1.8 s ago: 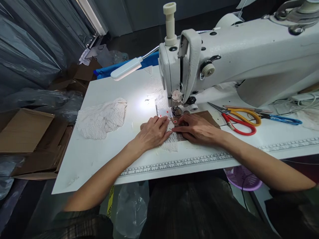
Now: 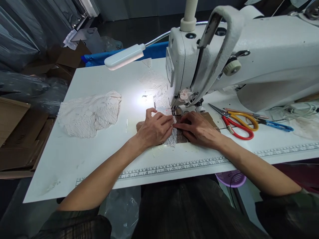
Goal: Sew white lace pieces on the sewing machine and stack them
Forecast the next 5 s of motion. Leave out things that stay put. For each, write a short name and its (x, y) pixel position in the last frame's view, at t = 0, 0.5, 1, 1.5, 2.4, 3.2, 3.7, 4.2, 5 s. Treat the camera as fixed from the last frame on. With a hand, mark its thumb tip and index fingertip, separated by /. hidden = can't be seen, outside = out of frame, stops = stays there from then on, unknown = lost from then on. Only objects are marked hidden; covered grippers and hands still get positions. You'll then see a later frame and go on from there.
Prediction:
white lace piece: (169, 129) (169, 125) (170, 121) (163, 120) (167, 117) (167, 116) (167, 115) (168, 116) (165, 110)
left hand: (171, 127)/(175, 125) (172, 127)/(174, 120) (173, 123)/(174, 114) (161, 103)/(163, 99) (173, 129)/(172, 128) (174, 132)/(174, 134) (172, 133)/(175, 135) (175, 141)/(176, 137) (172, 136)/(175, 130)
right hand: (181, 131)/(173, 128) (182, 129)/(173, 123) (182, 127)/(173, 119) (184, 128)/(173, 121) (179, 131)/(176, 129) (185, 124)/(176, 116) (185, 126)/(173, 122) (185, 128)/(174, 127) (182, 125)/(172, 120)

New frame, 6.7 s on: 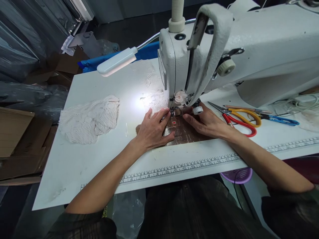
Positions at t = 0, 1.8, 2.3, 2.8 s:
white lace piece: hidden (110, 114) (125, 118) (156, 130)
left hand: (174, 132)/(172, 114) (103, 114)/(100, 119) (122, 121)/(124, 125) (142, 127)/(140, 128)

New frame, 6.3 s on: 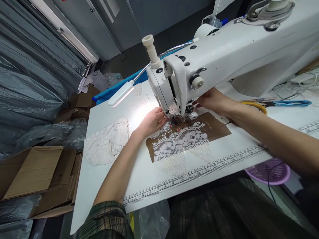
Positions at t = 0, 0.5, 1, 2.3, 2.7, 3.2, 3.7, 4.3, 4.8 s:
white lace piece: (163, 127) (163, 123) (166, 125) (163, 117) (157, 124) (161, 116) (159, 109) stops
white lace piece: (181, 147) (181, 147) (181, 147) (181, 147) (181, 147) (181, 145) (180, 143) (181, 139) (176, 142)
left hand: (168, 119)/(172, 120) (158, 115)/(159, 118) (165, 119)/(164, 120) (164, 124)/(163, 125) (136, 117)/(138, 115) (172, 126)/(162, 123) (158, 116)/(162, 113) (178, 149)/(174, 139) (173, 143)/(165, 131)
right hand: (189, 97)/(186, 100) (206, 121)/(199, 120) (203, 121)/(194, 122) (169, 124)/(171, 126) (169, 125)/(169, 124) (194, 125)/(195, 121) (196, 128)/(197, 127) (183, 128)/(181, 126) (184, 133)/(177, 131)

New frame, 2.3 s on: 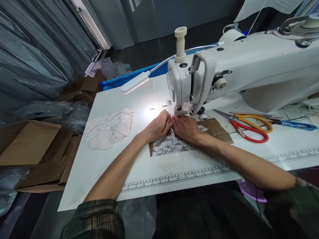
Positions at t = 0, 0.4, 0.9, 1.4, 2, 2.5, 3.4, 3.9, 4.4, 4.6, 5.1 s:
white lace piece: (168, 114) (161, 121) (166, 113) (166, 106) stops
white lace piece: (175, 147) (175, 147) (179, 145) (179, 143) (181, 140) (175, 142) (170, 142) stops
left hand: (168, 121)/(168, 123) (142, 110)/(144, 108) (176, 125)/(166, 120) (164, 113)/(168, 110) (180, 147)/(177, 138) (174, 141)/(169, 128) (175, 141)/(164, 129) (174, 142)/(165, 129) (172, 141)/(165, 129) stops
right hand: (173, 123)/(174, 125) (173, 123)/(172, 123) (198, 128)/(199, 124) (200, 131)/(201, 131) (187, 128)/(185, 126) (187, 134)/(180, 130) (187, 137)/(179, 134) (189, 139)/(180, 135) (191, 145)/(180, 144) stops

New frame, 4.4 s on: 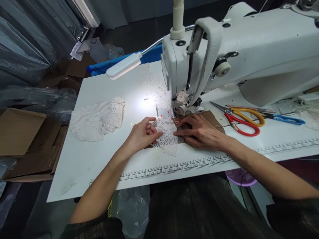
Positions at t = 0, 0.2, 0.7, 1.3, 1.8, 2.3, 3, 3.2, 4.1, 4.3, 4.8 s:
white lace piece: (166, 135) (166, 135) (166, 135) (166, 136) (167, 137) (166, 135) (165, 135) (165, 135) (171, 138) (172, 133) (172, 132)
left hand: (165, 133)/(158, 121) (164, 134)/(158, 121) (164, 136)/(157, 120) (162, 136)/(158, 122) (161, 136)/(158, 122) (163, 136)/(158, 122) (165, 136)/(157, 122) (164, 137)/(158, 122) (170, 133)/(173, 124) (173, 127)/(175, 119) (173, 126)/(176, 118)
right hand: (184, 137)/(173, 136) (183, 137)/(174, 137) (183, 138)/(174, 136) (182, 135)/(172, 131) (180, 131)/(171, 124) (190, 123)/(179, 119) (182, 136)/(173, 135) (183, 136)/(173, 135) (182, 134)/(174, 133) (184, 130)/(175, 129) (185, 130)/(175, 127)

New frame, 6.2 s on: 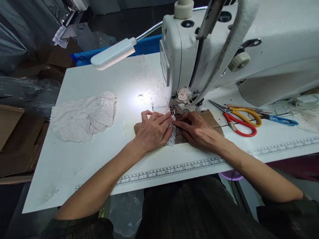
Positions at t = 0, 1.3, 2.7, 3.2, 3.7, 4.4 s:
white lace piece: (169, 126) (167, 117) (167, 117) (167, 119) (165, 115) (161, 109)
left hand: (172, 128)/(175, 121) (171, 135)/(169, 132) (171, 135)/(172, 135) (169, 136)/(171, 137) (169, 143)/(167, 141) (172, 138)/(172, 127)
right hand: (183, 130)/(173, 125) (195, 122)/(186, 116) (184, 133)/(176, 134) (183, 126)/(171, 123) (181, 128)/(172, 125) (181, 125)/(171, 120)

